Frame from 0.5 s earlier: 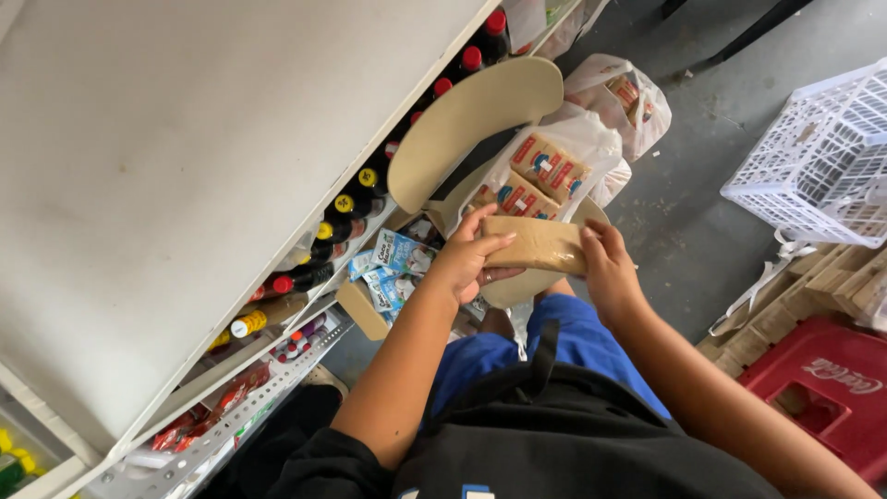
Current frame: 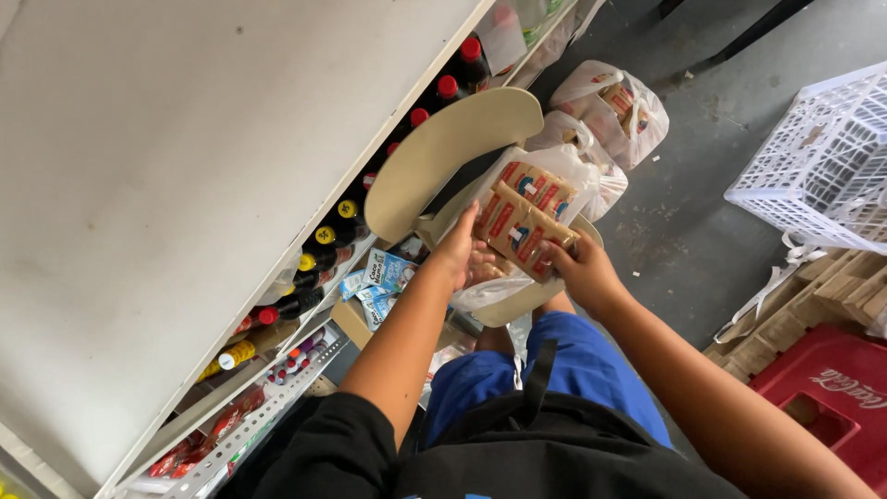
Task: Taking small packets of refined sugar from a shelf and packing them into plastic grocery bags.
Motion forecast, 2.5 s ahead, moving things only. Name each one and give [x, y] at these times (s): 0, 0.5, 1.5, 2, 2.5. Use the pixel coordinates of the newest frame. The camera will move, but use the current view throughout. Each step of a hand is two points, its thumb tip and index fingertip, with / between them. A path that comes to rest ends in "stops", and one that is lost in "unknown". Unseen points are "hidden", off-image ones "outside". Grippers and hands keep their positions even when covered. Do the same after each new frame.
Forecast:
brown sugar packet with red label: [524, 233] [509, 228] [501, 235] [501, 235] hidden
white plastic grocery bag: [521, 219] [521, 219] [511, 225] [484, 232] [366, 403]
left hand: [474, 205]/[496, 229] [488, 200]/[486, 201] [484, 232]/[470, 221] [473, 302]/[475, 295] [494, 278]/[503, 244]
right hand: [543, 246]/[545, 235] [525, 226]/[526, 213] [551, 211]/[551, 210] [570, 137]/[568, 133] [539, 139]/[509, 139]

